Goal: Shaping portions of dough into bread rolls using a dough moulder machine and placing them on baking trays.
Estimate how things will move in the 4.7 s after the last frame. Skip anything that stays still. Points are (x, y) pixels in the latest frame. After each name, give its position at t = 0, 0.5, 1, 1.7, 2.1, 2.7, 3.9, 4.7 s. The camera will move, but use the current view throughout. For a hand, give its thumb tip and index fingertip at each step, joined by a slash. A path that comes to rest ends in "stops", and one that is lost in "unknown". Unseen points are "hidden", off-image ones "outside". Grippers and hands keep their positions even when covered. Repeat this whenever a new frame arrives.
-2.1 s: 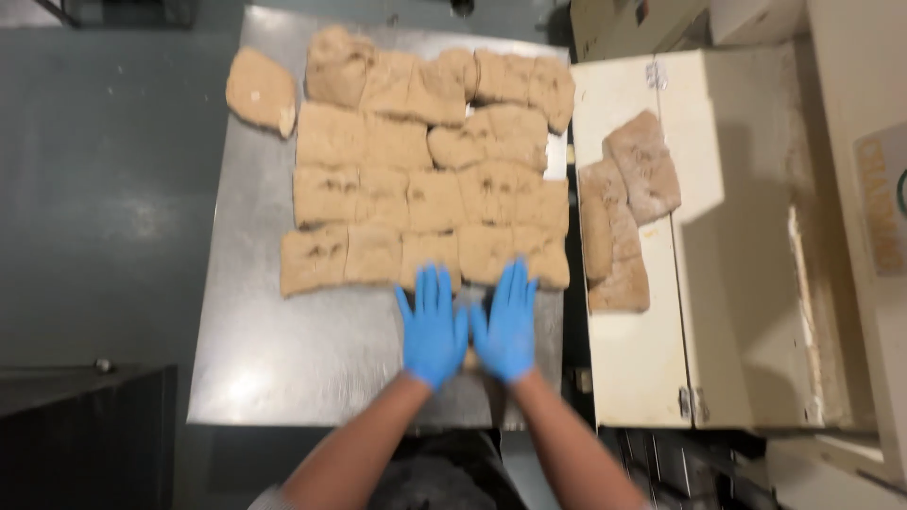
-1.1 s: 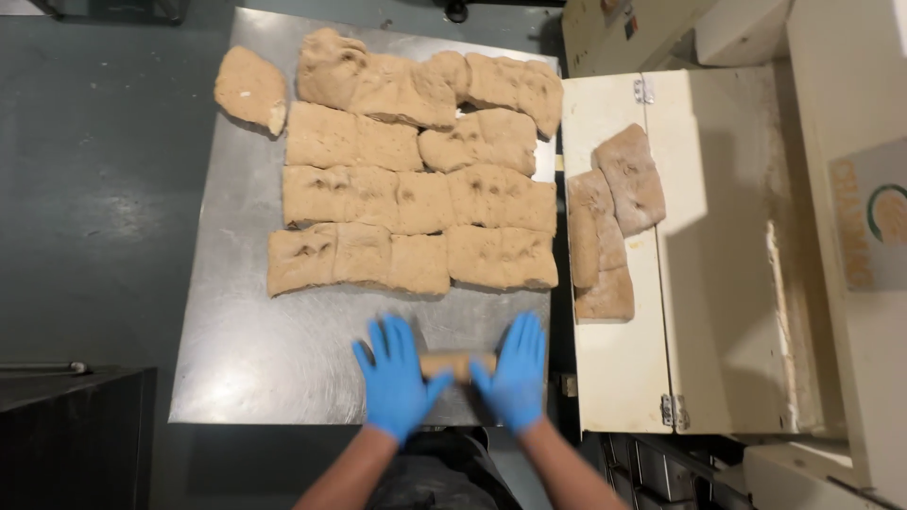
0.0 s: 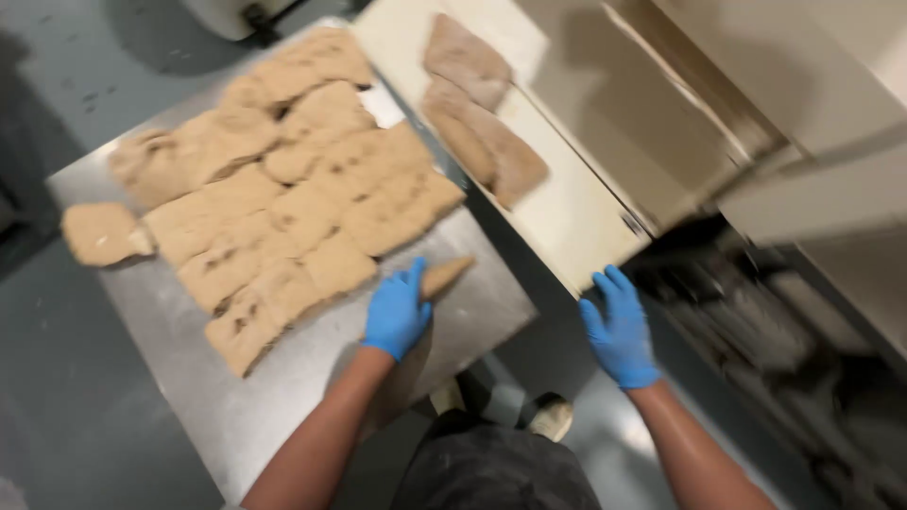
tapered dough roll: (429, 283) outside outside outside outside hidden hidden hidden
tapered dough roll: (465, 146) hidden hidden hidden hidden hidden (450, 166) (376, 327)
left hand: (430, 301)/(420, 258) outside outside outside outside outside (463, 436)/(438, 412) (400, 332)/(382, 298)
right hand: (580, 303)/(596, 275) outside outside outside outside outside (442, 175)/(458, 162) (404, 318)/(376, 299)

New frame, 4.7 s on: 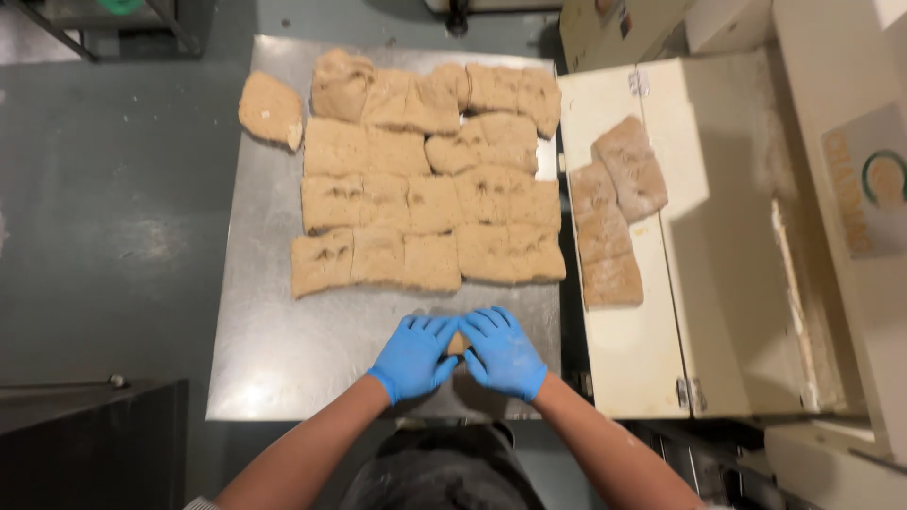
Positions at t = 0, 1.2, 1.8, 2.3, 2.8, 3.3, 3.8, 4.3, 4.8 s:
tapered dough roll: (456, 343) (458, 387) (458, 388) (459, 413) (463, 402) (482, 365) outside outside outside
left hand: (458, 355)/(461, 316) (455, 411)/(428, 361) (451, 417)/(421, 356) (431, 458)/(421, 399) (423, 451)/(436, 401) (476, 374)/(474, 337) outside outside outside
right hand: (471, 346)/(461, 315) (456, 403)/(493, 347) (468, 413)/(500, 352) (483, 447)/(498, 391) (479, 436)/(493, 383) (570, 449)/(611, 422) outside outside outside

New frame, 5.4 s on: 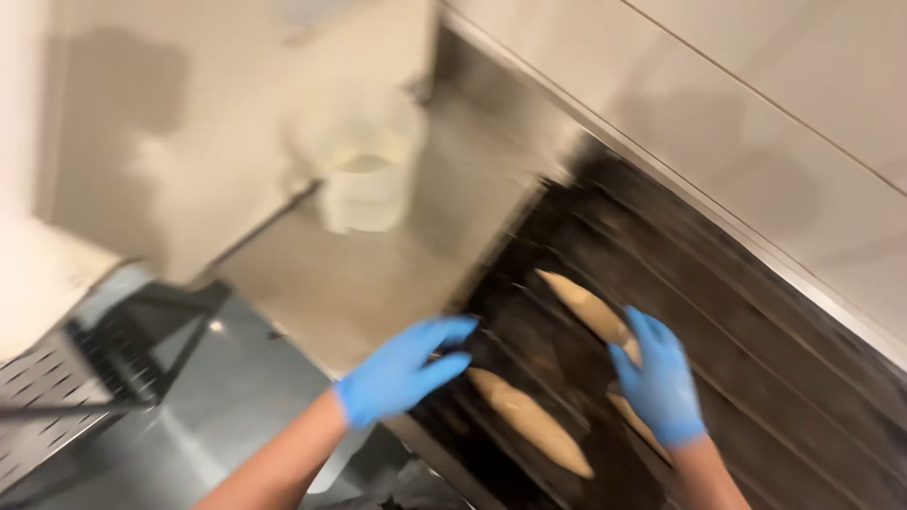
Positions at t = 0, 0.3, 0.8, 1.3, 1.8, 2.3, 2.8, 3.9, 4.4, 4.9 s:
tapered dough roll: (592, 312) (523, 311) hidden hidden hidden hidden hidden hidden hidden hidden
left hand: (456, 363)/(465, 327) outside/(149, 491) outside outside outside outside outside outside unknown
right hand: (611, 347)/(625, 308) (370, 364)/(367, 332) (30, 308)/(47, 298) (11, 245)/(43, 228) outside outside outside outside outside outside

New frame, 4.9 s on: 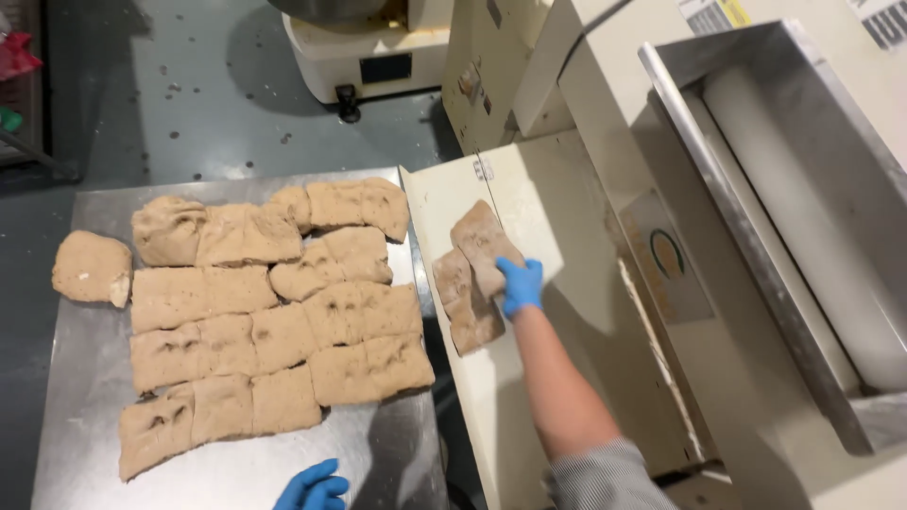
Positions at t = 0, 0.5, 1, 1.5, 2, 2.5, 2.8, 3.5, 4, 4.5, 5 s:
brown dough portion: (497, 266) (538, 437) outside outside outside (489, 506) outside (812, 267) hidden hidden hidden
brown dough portion: (478, 228) (521, 362) (526, 378) (526, 378) (526, 378) (526, 378) (526, 378) (526, 378) (504, 370) (450, 472) outside
left hand: (325, 484)/(331, 469) (533, 411)/(552, 385) (598, 458)/(599, 456) outside outside/(519, 508) (484, 485)/(485, 449) outside/(488, 501) (317, 423)/(314, 386) (351, 453)/(363, 424) (366, 425)/(374, 418) outside/(442, 451)
right hand: (500, 258)/(515, 254) (541, 429)/(545, 419) outside/(613, 490) outside outside/(518, 484) (513, 497)/(522, 467) outside/(565, 478) (883, 249)/(901, 216) (502, 358)/(523, 351) (527, 470)/(529, 451) outside/(459, 475)

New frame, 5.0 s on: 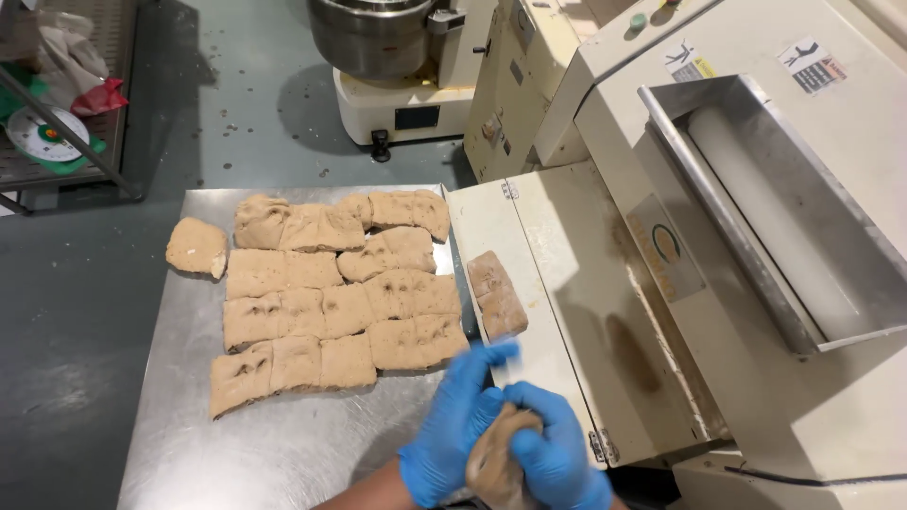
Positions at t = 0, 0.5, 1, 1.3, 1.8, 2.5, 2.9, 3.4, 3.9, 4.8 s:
brown dough portion: (500, 455) (523, 379) (520, 419) (610, 330) (743, 185) (501, 304) stops
brown dough portion: (503, 315) (503, 315) (503, 315) (503, 315) (503, 315) (496, 325) (556, 379) (568, 443) (514, 439) (518, 425)
left hand: (503, 390)/(508, 351) (505, 415)/(501, 388) (512, 405)/(504, 410) (498, 386)/(489, 334) (380, 412)/(381, 393) (492, 296)/(493, 290) (535, 317)/(527, 317) (490, 345)/(487, 364) (502, 370)/(521, 368) (518, 416)/(516, 411)
right hand: (554, 427)/(512, 392) (562, 376)/(535, 352) (559, 437)/(554, 408) (615, 305)/(600, 298) (773, 172)/(804, 152) (497, 330)/(509, 330) (560, 381)/(568, 370) (637, 417)/(610, 415) (515, 402)/(513, 393) (530, 425)/(539, 391)

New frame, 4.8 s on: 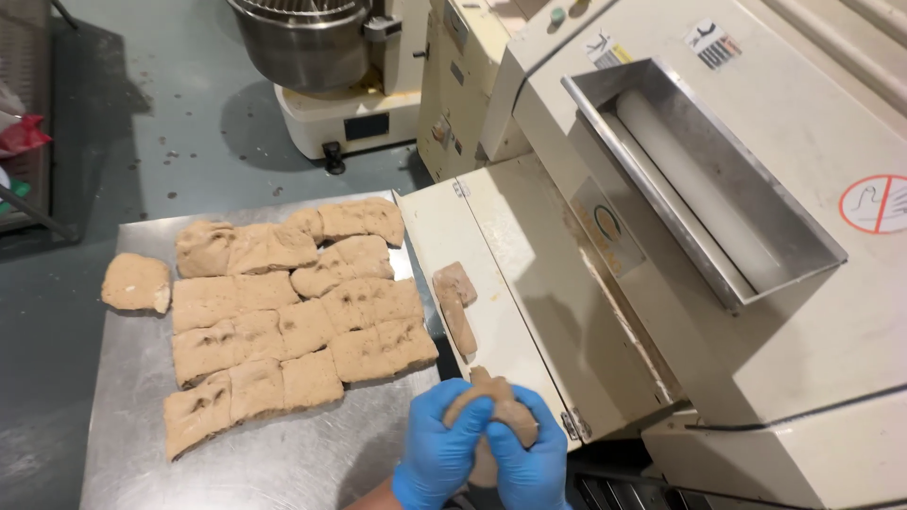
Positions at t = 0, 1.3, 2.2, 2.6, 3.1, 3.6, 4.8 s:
brown dough portion: (455, 283) (453, 272) (455, 440) (424, 438) (476, 368) (498, 399) hidden
left hand: (491, 409)/(490, 405) (325, 480)/(337, 464) (382, 412)/(397, 401) (435, 393)/(418, 332) (443, 393)/(444, 373) (452, 388)/(467, 355) (289, 476)/(305, 459)
right hand: (502, 416)/(509, 382) (455, 274)/(462, 276) (525, 433)/(525, 426) (467, 396)/(440, 377) (527, 343)/(482, 325) (513, 383)/(510, 376) (463, 297)/(464, 297)

